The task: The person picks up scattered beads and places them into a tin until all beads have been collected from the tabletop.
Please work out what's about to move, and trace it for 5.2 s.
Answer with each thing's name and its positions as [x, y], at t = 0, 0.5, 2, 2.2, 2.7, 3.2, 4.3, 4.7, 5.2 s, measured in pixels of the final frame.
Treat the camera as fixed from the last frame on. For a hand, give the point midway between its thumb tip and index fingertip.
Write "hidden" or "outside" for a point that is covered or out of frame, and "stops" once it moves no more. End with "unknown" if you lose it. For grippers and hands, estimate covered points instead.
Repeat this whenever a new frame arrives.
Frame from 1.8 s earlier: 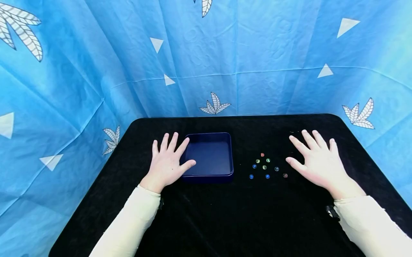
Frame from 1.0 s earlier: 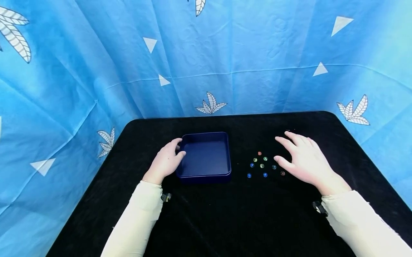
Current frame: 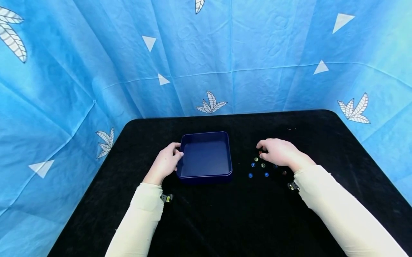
red glass bead: [261, 152] [261, 152] [250, 144] [239, 148] [226, 155] [217, 146] stops
right hand: [258, 152] [258, 153] [250, 144] [239, 146] [223, 156] [227, 154] [260, 149] [262, 159] [263, 160]

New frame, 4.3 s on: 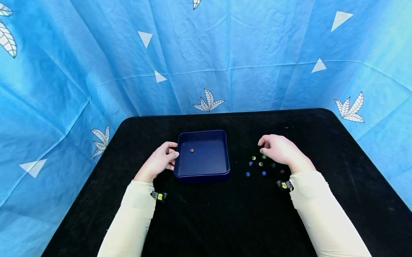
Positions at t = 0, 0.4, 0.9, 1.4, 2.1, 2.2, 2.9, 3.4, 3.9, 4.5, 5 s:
green glass bead: [264, 157] [264, 157] [263, 156] [263, 156] [257, 153] [254, 152] [227, 159] [220, 156] [212, 154] stops
right hand: [258, 148] [260, 157] [261, 159] [261, 159] [255, 153] [251, 152] [223, 160] [224, 159] [234, 153] [246, 151] [249, 155]

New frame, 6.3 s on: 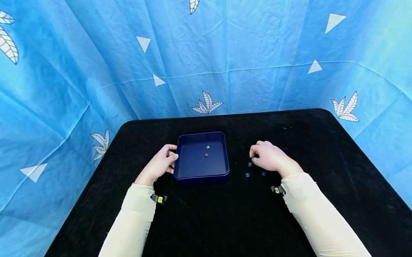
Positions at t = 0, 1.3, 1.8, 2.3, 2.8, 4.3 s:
green glass bead: hidden [226, 159] [208, 159] [190, 159] stops
right hand: [251, 160] [223, 160] [223, 158] [237, 153] [248, 155] [249, 165]

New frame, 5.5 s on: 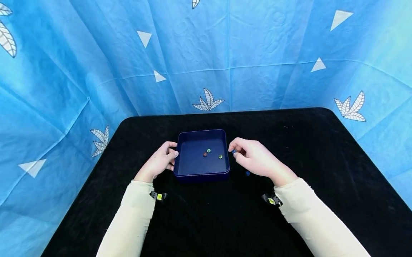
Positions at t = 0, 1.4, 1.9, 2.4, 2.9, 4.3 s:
blue glass bead: [234, 152] [212, 154] stops
blue glass bead: [248, 173] [248, 173] [248, 173] [248, 173] hidden [221, 152]
right hand: [230, 153] [234, 149] [243, 164] [246, 175] [244, 171] [218, 151]

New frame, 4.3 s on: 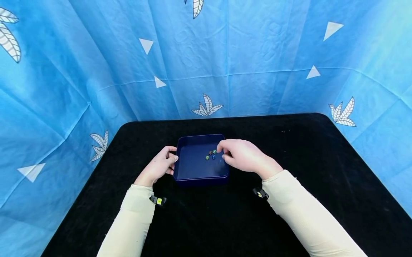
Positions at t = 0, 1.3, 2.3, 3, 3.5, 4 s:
blue glass bead: [222, 153] [210, 155] stops
right hand: [218, 154] [255, 154] [256, 170] [258, 171] [258, 170] [255, 163]

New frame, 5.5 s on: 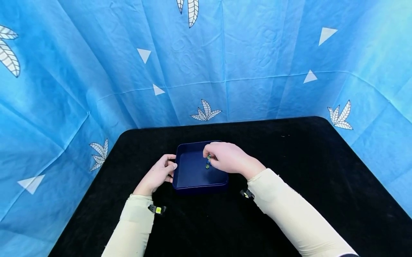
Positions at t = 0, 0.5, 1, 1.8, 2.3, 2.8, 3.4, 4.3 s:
green glass bead: [209, 158] [199, 167] stops
blue glass bead: [263, 183] [263, 183] [263, 183] [263, 183] hidden hidden hidden [240, 173]
right hand: [206, 159] [207, 156] [222, 155] [252, 174] [255, 182] [256, 184] [259, 185] [242, 174]

